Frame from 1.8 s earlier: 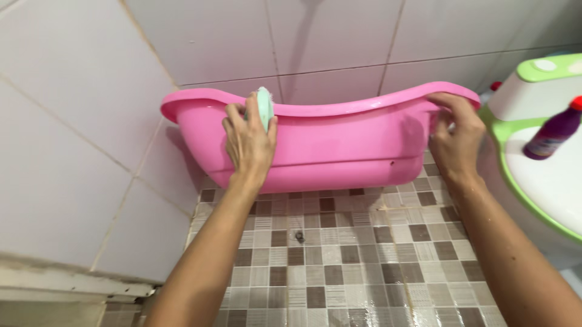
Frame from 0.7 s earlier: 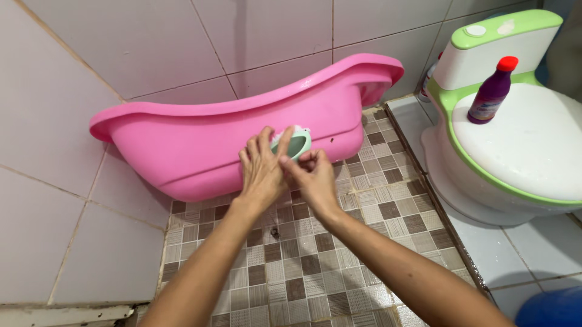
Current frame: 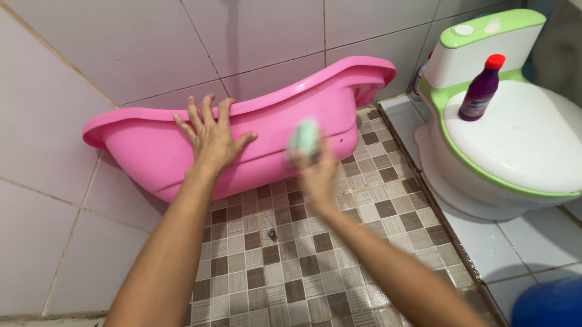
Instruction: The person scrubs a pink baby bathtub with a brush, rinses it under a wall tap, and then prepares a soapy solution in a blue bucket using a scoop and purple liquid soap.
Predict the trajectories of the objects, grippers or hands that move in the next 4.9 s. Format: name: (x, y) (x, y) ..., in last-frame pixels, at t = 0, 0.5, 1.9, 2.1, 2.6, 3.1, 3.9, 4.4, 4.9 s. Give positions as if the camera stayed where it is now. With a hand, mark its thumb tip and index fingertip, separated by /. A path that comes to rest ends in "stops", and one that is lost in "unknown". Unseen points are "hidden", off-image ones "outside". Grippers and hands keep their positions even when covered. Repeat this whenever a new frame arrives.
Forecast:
pink baby bathtub: (244, 138) (241, 136) (239, 136) (240, 135) (242, 134) (240, 130) (263, 99) (207, 90) (158, 59)
mint green scrub brush: (305, 142) (299, 156) (326, 128) (352, 114) (361, 102) (363, 110) (369, 6) (236, 3) outside
left hand: (257, 138)/(231, 102) (257, 137)/(231, 101) (253, 137)/(228, 101) (254, 138)/(229, 102) (252, 139)/(227, 105) (309, 94)/(286, 82) (155, 40)/(160, 72) (114, 1)/(109, 21) outside
right hand: (297, 148)/(320, 126) (298, 162)/(308, 138) (327, 138)/(327, 118) (352, 109)/(349, 96) (365, 92)/(366, 87) (365, 97)/(363, 101) (370, 3)/outside (226, 3)/outside outside

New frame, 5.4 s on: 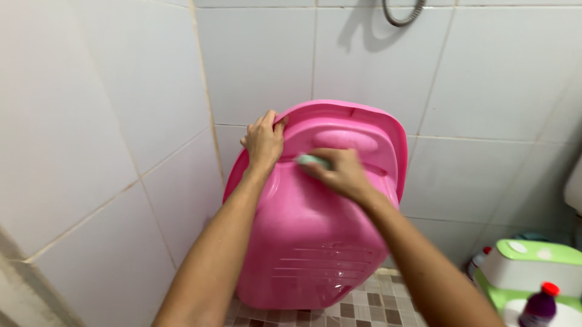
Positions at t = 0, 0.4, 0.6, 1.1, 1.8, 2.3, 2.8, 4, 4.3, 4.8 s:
pink baby bathtub: (314, 204) (300, 210) (300, 208) (301, 206) (328, 211) (322, 204) (322, 195) (321, 195) (320, 200) (315, 197)
mint green scrub brush: (312, 163) (285, 166) (315, 163) (282, 163) (341, 167) (317, 155) (308, 161) (285, 153) (336, 168) (319, 163)
left hand: (284, 119)/(277, 125) (260, 121)/(256, 129) (256, 121)/(251, 131) (255, 115)/(250, 126) (280, 116)/(278, 126) (317, 142)/(309, 139) (317, 146)/(303, 131) (296, 160)/(273, 138) (338, 182)/(327, 152) (320, 171)/(305, 151)
right hand: (311, 165)/(311, 153) (287, 167)/(288, 158) (313, 165)/(311, 156) (277, 165)/(277, 157) (335, 154)/(340, 149) (324, 141)/(322, 138) (364, 165)/(378, 125) (375, 158)/(374, 130) (373, 157)/(372, 131) (368, 153)/(366, 128)

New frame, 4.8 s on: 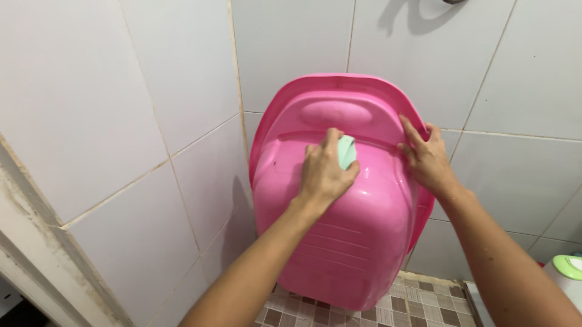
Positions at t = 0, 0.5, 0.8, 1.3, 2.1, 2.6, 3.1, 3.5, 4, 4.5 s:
mint green scrub brush: (346, 153) (365, 166) (342, 155) (378, 165) (370, 150) (394, 160) (397, 161) (392, 161) (391, 152) (310, 146)
left hand: (346, 162)/(332, 139) (366, 177)/(356, 146) (349, 160)/(341, 130) (379, 178)/(390, 145) (367, 166)/(373, 142) (388, 178)/(405, 150) (388, 175)/(407, 146) (385, 172)/(395, 142) (388, 176)/(394, 143) (323, 154)/(304, 127)
right hand: (399, 146)/(400, 118) (393, 141)/(393, 114) (390, 139)/(389, 114) (390, 143)/(385, 116) (388, 138)/(385, 112) (398, 143)/(383, 116) (401, 141)/(390, 119) (396, 140)/(390, 120) (393, 141)/(391, 117) (389, 144)/(399, 114)

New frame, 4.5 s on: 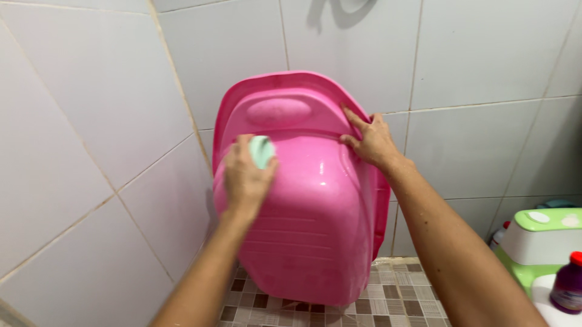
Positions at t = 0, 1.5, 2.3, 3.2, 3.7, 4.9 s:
pink baby bathtub: (300, 186) (310, 180) (308, 183) (307, 180) (305, 178) (313, 174)
mint green scrub brush: (262, 152) (251, 143) (222, 171) (219, 174) (273, 138) (347, 135)
left hand: (276, 158)/(254, 135) (262, 145)/(245, 134) (233, 163)/(209, 159) (232, 173)/(207, 164) (286, 143)/(267, 123) (351, 149)/(352, 122)
right hand: (341, 138)/(347, 110) (320, 191)/(339, 150) (319, 192)/(336, 151) (318, 191)/(335, 149) (324, 192)/(360, 150) (325, 188)/(395, 157)

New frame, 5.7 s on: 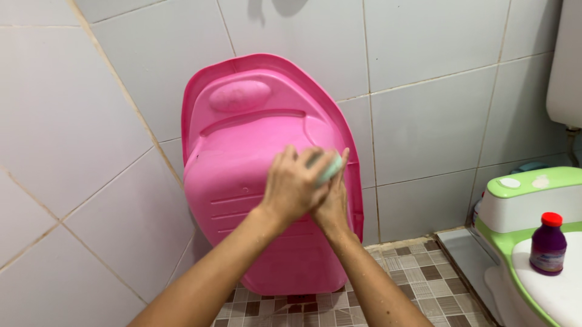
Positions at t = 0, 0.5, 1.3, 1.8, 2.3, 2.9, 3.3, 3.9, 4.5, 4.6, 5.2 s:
pink baby bathtub: (271, 174) (269, 170) (270, 173) (267, 170) (262, 173) (262, 169) (262, 170) (259, 169) (264, 170) (263, 172) (266, 175)
mint green scrub brush: (327, 169) (291, 135) (233, 150) (197, 168) (277, 165) (204, 188) (177, 200) (183, 184) (276, 123) (303, 142) (278, 132)
left hand: (315, 167)/(321, 137) (306, 153)/(298, 126) (254, 149)/(222, 127) (216, 166)/(177, 156) (289, 172)/(264, 155) (215, 189)/(185, 184) (188, 196)/(163, 199) (201, 181)/(175, 176) (285, 140)/(275, 104) (301, 160)/(300, 124) (287, 147)/(273, 119)
right hand: (290, 180)/(349, 147) (291, 187)/(350, 147) (285, 189)/(340, 144) (283, 187)/(332, 139) (287, 184)/(321, 141) (285, 185)/(325, 142) (285, 185)/(324, 142) (283, 185)/(322, 143) (283, 188)/(344, 148) (283, 188)/(344, 146) (286, 192)/(343, 149)

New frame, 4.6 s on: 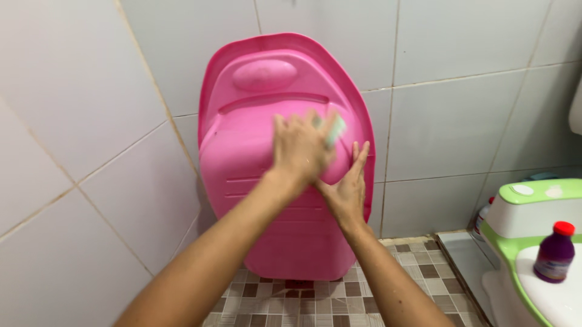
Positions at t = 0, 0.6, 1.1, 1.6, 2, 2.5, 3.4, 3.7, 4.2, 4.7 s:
mint green scrub brush: (332, 130) (306, 117) (231, 124) (245, 74) (265, 57) (255, 67) (256, 94) (239, 96) (298, 97) (200, 117)
left hand: (327, 148)/(331, 111) (314, 133)/(302, 103) (241, 125)/(218, 110) (252, 88)/(235, 59) (264, 75)/(260, 38) (262, 76)/(247, 54) (257, 106)/(264, 92) (249, 110)/(254, 93) (297, 98)/(304, 91) (202, 124)/(205, 103)
right hand: (305, 175)/(372, 138) (307, 179)/(369, 141) (287, 135)/(302, 93) (282, 125)/(299, 99) (284, 120)/(297, 99) (306, 116)/(326, 80) (303, 115)/(300, 106) (305, 115)/(302, 112) (308, 119)/(306, 117) (308, 118)/(306, 120)

